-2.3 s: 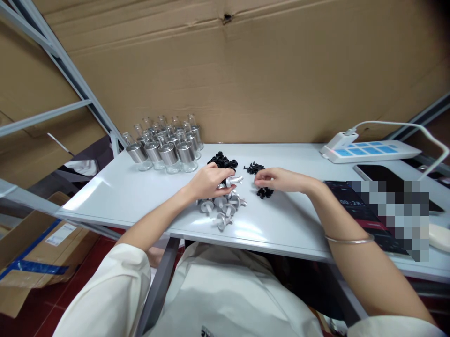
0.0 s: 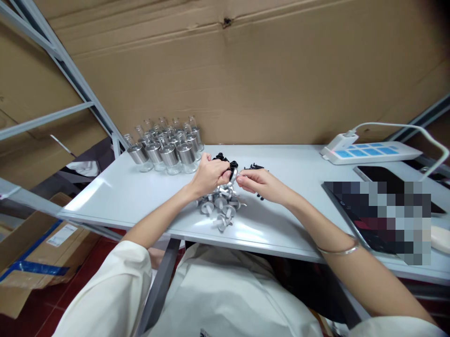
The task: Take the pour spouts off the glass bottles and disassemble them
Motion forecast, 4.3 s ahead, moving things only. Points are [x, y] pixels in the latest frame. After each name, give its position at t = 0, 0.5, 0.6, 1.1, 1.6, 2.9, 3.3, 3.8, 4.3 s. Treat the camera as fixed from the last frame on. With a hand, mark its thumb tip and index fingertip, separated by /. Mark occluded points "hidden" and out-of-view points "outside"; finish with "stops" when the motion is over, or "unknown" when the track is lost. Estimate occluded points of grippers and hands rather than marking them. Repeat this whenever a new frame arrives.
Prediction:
silver pour spout: [235, 175] [240, 178] [240, 177] [234, 174] [233, 173] [253, 158] [254, 156] [251, 156] [240, 165]
black rubber stopper: [233, 167] [234, 176] [234, 175] [233, 166] [233, 165] [219, 156] [221, 154] hidden hidden
left hand: [232, 170]/[222, 177] [235, 177]/[233, 175] [235, 179]/[235, 175] [228, 169]/[226, 173] [231, 164]/[220, 175] [222, 160]/[224, 153] [218, 154]/[224, 152] [223, 156]/[228, 158] [218, 156]/[224, 151]
right hand: [235, 178]/[248, 189] [239, 176]/[251, 189] [240, 174]/[252, 188] [234, 177]/[245, 189] [235, 178]/[240, 182] [256, 150]/[256, 166] [256, 150]/[257, 161] [255, 151]/[256, 161] [243, 166]/[244, 168]

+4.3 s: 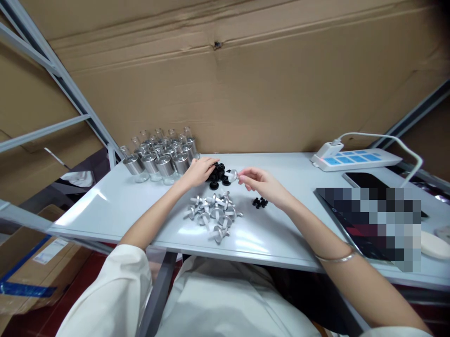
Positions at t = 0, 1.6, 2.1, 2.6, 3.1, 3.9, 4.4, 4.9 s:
left hand: [214, 167]/[219, 161] [100, 148]/[119, 146] [122, 157]/[138, 156] [122, 155]/[117, 150] [162, 167]/[146, 146] [160, 164]/[145, 149] [165, 172]/[137, 147] [172, 174]/[156, 152]
right hand: [237, 177]/[238, 179] [200, 143]/[201, 146] unknown

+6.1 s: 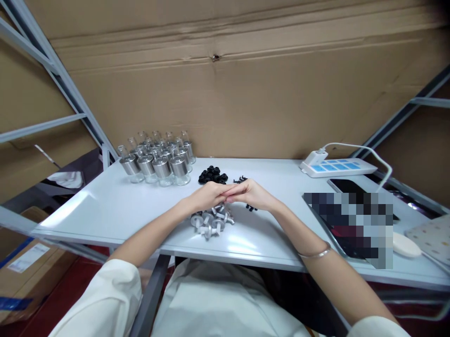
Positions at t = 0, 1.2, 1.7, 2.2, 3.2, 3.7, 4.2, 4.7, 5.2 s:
silver pour spout: hidden hidden [222, 194] [233, 194] [235, 193] stops
left hand: [231, 197]/[241, 191] [220, 188]/[217, 192] [227, 203]/[223, 192] [233, 205]/[237, 189] [234, 208]/[240, 199] stops
right hand: [226, 202]/[221, 197] [220, 206]/[219, 207] [227, 190]/[227, 192] [236, 184]/[234, 189] [236, 188]/[233, 192] [250, 188]/[250, 193] [253, 198]/[257, 202] [254, 198]/[257, 201] [256, 198]/[253, 199]

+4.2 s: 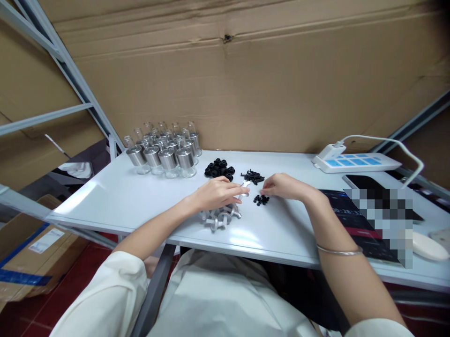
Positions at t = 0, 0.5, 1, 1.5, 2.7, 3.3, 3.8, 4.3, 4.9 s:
left hand: [242, 202]/[248, 193] [242, 201]/[248, 193] [242, 201]/[248, 193] [241, 200]/[247, 191] [241, 200]/[248, 191] [241, 201]/[247, 191] [242, 201]/[248, 192] [243, 199]/[249, 186] [245, 202]/[256, 187]
right hand: [261, 192]/[265, 197] [262, 192]/[265, 196] [264, 192]/[261, 193] [264, 173]/[256, 177] [251, 182]/[253, 175] [250, 183]/[251, 176] [250, 183]/[251, 181] [254, 170]/[247, 171] [259, 181]/[243, 177]

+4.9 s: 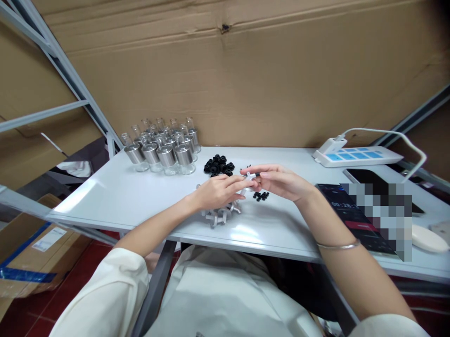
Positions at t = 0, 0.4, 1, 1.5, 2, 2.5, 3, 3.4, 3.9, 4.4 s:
left hand: [244, 197]/[255, 182] [246, 206]/[251, 191] [247, 207]/[253, 193] [245, 206]/[251, 192] [245, 203]/[250, 191] [241, 198]/[250, 186] [239, 192]/[254, 182] [242, 194]/[244, 179] [242, 193]/[248, 185] [239, 192]/[247, 179]
right hand: [258, 176]/[242, 172] [251, 178]/[238, 180] [255, 182]/[244, 183] [255, 182]/[245, 181] [255, 181]/[246, 180] [254, 170]/[241, 166] [250, 174]/[245, 172] [251, 172]/[244, 170] [250, 168]/[246, 175] [244, 173]/[245, 178]

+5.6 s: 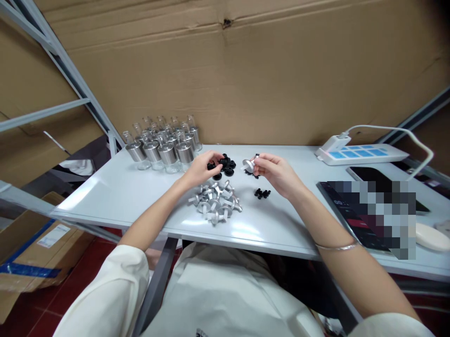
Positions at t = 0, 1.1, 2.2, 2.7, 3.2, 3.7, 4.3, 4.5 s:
silver pour spout: [249, 165] [243, 166] [241, 167] [240, 168] [240, 171] [240, 171] stops
black rubber stopper: [212, 166] [232, 166] [233, 166] [233, 167] [234, 171] stops
left hand: [220, 166]/[223, 160] [233, 173]/[226, 163] [233, 171]/[229, 164] [233, 172]/[229, 166] [234, 173]/[230, 169] [235, 173]/[232, 169] [237, 173]/[233, 169] [238, 176]/[235, 168]
right hand: [252, 160]/[253, 165] [247, 166]/[245, 164] [242, 173]/[244, 168] [242, 173]/[245, 169] [240, 174]/[243, 171] [241, 175]/[244, 171] [241, 174]/[242, 171] [239, 175]/[240, 172]

